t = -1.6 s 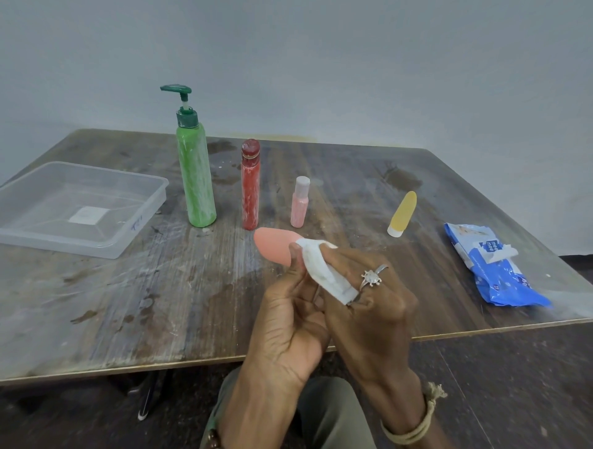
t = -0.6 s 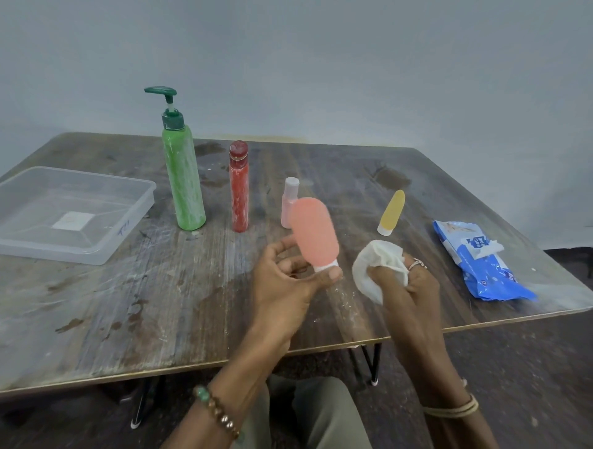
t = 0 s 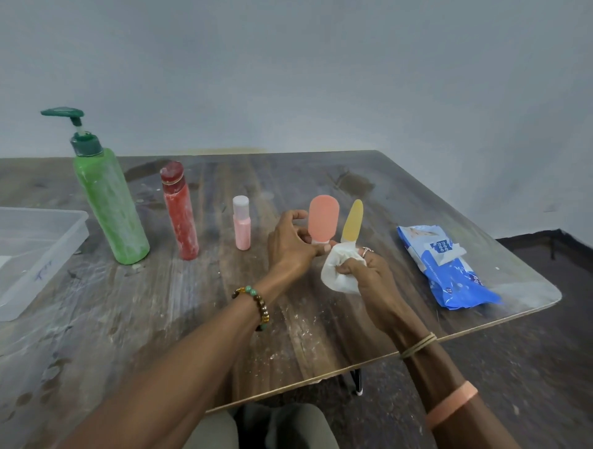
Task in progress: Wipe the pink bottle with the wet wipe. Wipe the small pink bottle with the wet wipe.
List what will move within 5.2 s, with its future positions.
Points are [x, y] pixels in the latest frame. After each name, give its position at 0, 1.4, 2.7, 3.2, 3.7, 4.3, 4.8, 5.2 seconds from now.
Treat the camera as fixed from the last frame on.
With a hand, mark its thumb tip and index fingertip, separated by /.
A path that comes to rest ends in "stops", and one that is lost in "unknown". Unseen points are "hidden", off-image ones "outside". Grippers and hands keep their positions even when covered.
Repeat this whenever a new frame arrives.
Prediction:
small pink bottle with pale cap: [242, 223] [242, 223] [245, 223] [245, 219] [247, 218] [257, 232] [268, 286] [266, 288]
white wet wipe: [340, 266] [355, 260] [260, 187] [244, 206] [245, 203] [285, 215] [281, 260] [283, 264]
left hand: [336, 247]/[304, 218] [313, 248]/[292, 214] [239, 214]/[218, 199] [254, 213]/[237, 197] [254, 209]/[239, 193] [261, 219]/[245, 201] [268, 277]/[263, 244] [280, 279]/[265, 254]
right hand: [342, 262]/[337, 261] [354, 254]/[358, 254] [265, 188]/[254, 180] [250, 209]/[236, 200] [248, 206]/[236, 205] [281, 211]/[283, 207] [285, 257]/[270, 250] [280, 259]/[269, 255]

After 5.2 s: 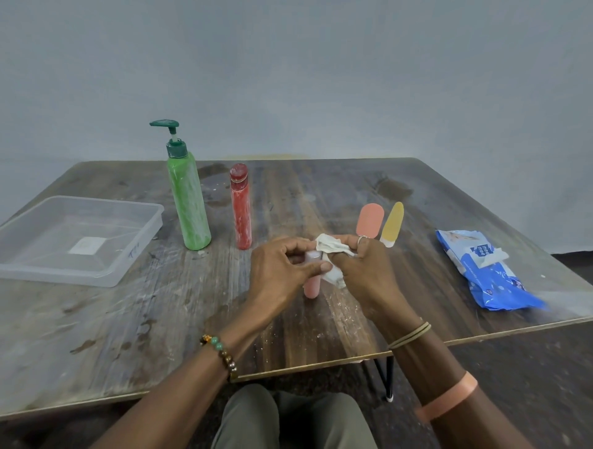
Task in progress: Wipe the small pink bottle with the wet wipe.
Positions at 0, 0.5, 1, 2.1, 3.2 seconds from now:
small pink bottle with pale cap: [312, 277] [313, 276] [308, 279] [295, 284] [273, 281]
white wet wipe: [332, 254] [331, 250] [326, 252] [316, 255] [294, 253]
left hand: [329, 266]/[316, 245] [317, 259]/[315, 241] [314, 259]/[311, 247] [304, 262]/[303, 252] [288, 262]/[282, 252]
right hand: [329, 249]/[320, 245] [328, 245]/[322, 241] [321, 246]/[316, 248] [311, 250]/[309, 245] [289, 255]/[286, 246]

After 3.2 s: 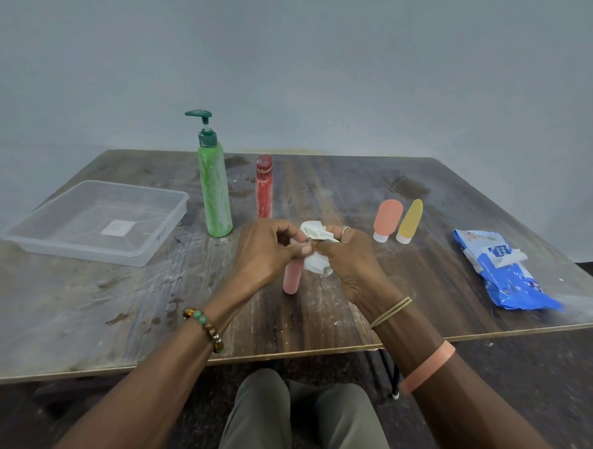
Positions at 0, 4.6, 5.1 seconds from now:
small pink bottle with pale cap: [295, 268] [327, 223] [317, 216]
white wet wipe: [317, 243] hidden [353, 258]
left hand: [311, 250]/[306, 240] [308, 253]/[333, 264] [316, 261]/[344, 260]

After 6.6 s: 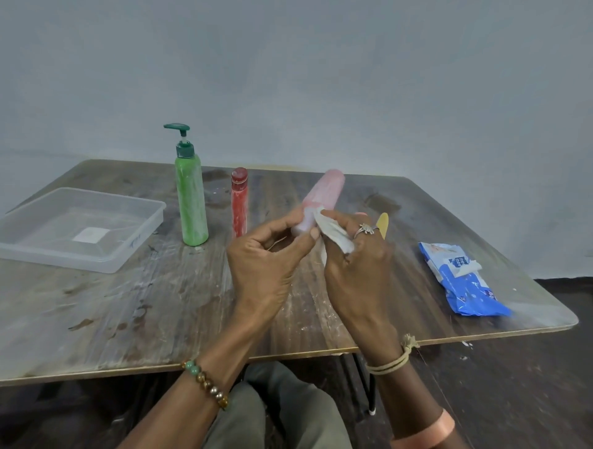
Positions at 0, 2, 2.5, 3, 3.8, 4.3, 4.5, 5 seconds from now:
small pink bottle with pale cap: [320, 202] [305, 212] [304, 210] [302, 213] [308, 219] [310, 222] [310, 224] [305, 220]
white wet wipe: [333, 232] [324, 236] [327, 233] [323, 242] [332, 223] [342, 214] [355, 210] [335, 227]
left hand: [313, 235]/[298, 213] [301, 247]/[292, 234] [297, 239]/[289, 227] [303, 253]/[288, 237] [294, 252]/[293, 239] [297, 257]/[294, 242] [295, 257]/[290, 242] [298, 256]/[287, 240]
right hand: [327, 233]/[324, 214] [321, 234]/[321, 218] [326, 234]/[324, 222] [322, 244]/[323, 229] [338, 225]/[333, 204] [349, 214]/[342, 193] [360, 210]/[357, 189] [339, 229]/[331, 207]

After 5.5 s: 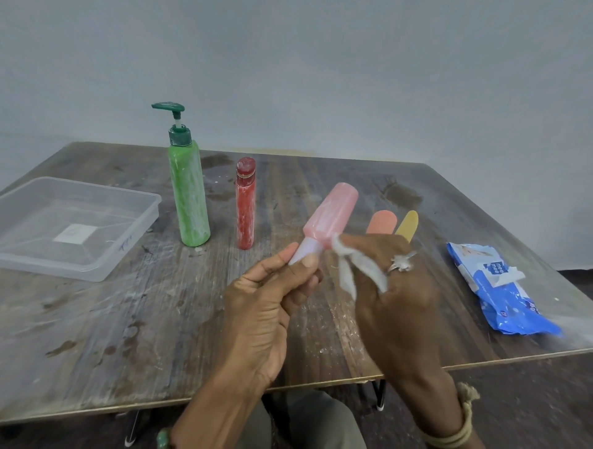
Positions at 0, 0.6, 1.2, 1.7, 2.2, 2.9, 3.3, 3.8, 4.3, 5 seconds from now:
small pink bottle with pale cap: [325, 222] [328, 225] [329, 224] [337, 239] [331, 236] [320, 232] [327, 232] [317, 218] [325, 226] [326, 231]
white wet wipe: [355, 264] [347, 260] [344, 261] [378, 222] [383, 234] [344, 272] [348, 251] [351, 248] [339, 250] [348, 253]
left hand: [309, 267]/[301, 247] [322, 272]/[312, 252] [323, 274]/[312, 250] [331, 295]/[316, 265] [312, 280]/[308, 257] [302, 271]/[303, 256] [319, 279]/[314, 256] [315, 267]/[309, 244] [319, 272]/[312, 250] [326, 282]/[310, 250]
right hand: [358, 257]/[351, 238] [349, 257]/[349, 232] [347, 257]/[348, 229] [381, 224]/[374, 196] [386, 233]/[384, 206] [350, 263]/[348, 241] [355, 253]/[348, 225] [355, 247]/[351, 218] [346, 253]/[339, 226] [347, 256]/[348, 228]

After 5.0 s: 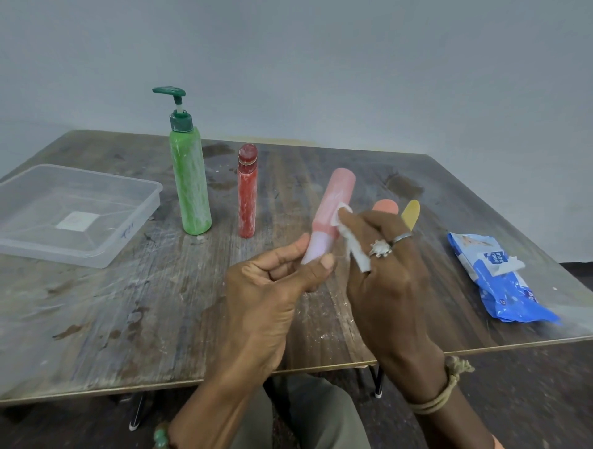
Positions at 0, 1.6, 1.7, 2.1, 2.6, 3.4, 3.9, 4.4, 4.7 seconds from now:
small pink bottle with pale cap: [329, 215] [331, 217] [332, 224] [326, 223] [322, 224] [322, 208] [329, 226] [324, 229] [324, 220]
white wet wipe: [350, 238] hidden [355, 243] [346, 235] [347, 256] [324, 246] [361, 205] [349, 247] [343, 242]
left hand: [328, 265]/[313, 235] [324, 262]/[321, 244] [327, 269]/[321, 248] [321, 274]/[318, 251] [313, 274]/[307, 249] [309, 257]/[320, 246] [314, 260]/[322, 250] [310, 260]/[315, 248] [315, 255]/[320, 241]

